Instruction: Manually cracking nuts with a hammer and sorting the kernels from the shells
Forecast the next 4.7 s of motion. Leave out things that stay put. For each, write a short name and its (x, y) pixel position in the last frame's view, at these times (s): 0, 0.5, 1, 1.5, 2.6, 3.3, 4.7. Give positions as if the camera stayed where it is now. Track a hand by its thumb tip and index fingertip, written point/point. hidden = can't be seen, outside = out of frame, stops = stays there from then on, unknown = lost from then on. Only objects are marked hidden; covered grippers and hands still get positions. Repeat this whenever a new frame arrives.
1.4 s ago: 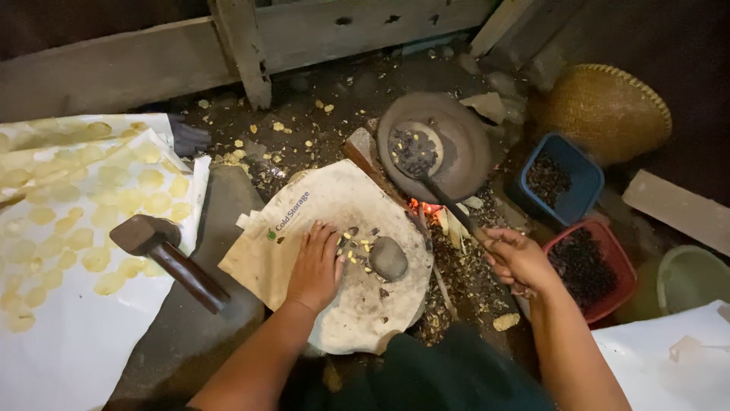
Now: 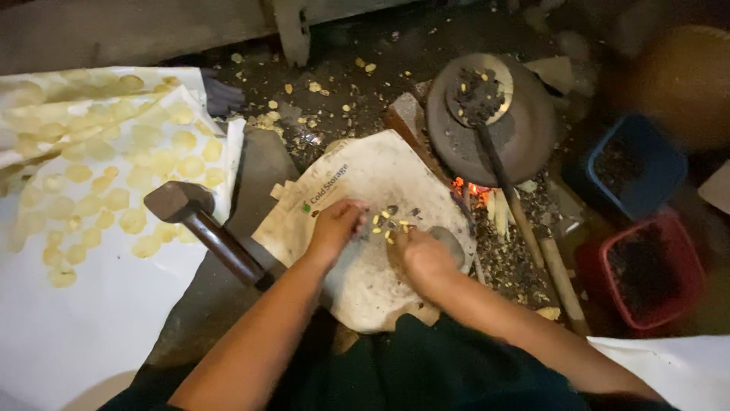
square-headed hammer with dark handle: (203, 226) (203, 226) (203, 226) (203, 226) (203, 226) (203, 226) (162, 237)
handful of yellow nut kernels: (384, 225) (384, 225) (384, 229) (338, 218) (365, 228) hidden hidden
left hand: (358, 210)/(365, 205) (371, 223)/(373, 220) (371, 236)/(373, 230) (339, 198)/(349, 201) (372, 225)/(371, 222) (103, 219)/(117, 226) (124, 281)/(115, 275)
right hand: (395, 258)/(398, 243) (404, 231)/(400, 224) (387, 219)/(388, 213) (402, 236)/(399, 228) (399, 227)/(400, 220) (252, 246)/(267, 226) (175, 266)/(206, 249)

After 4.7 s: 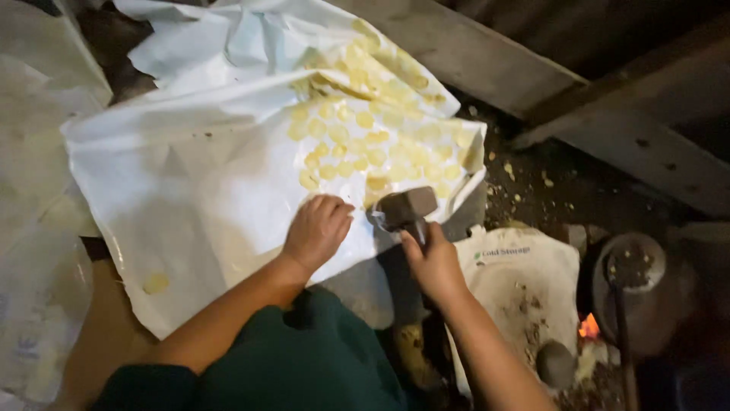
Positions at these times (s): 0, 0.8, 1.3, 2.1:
square-headed hammer with dark handle: (412, 219) (386, 238) (417, 214) (400, 194)
left hand: (351, 225)/(353, 217) (341, 210)/(337, 211) (331, 220)/(328, 204) (341, 199)/(342, 195)
right hand: (403, 245)/(420, 246) (384, 267)/(404, 257) (400, 237)/(417, 238) (389, 212)/(407, 210)

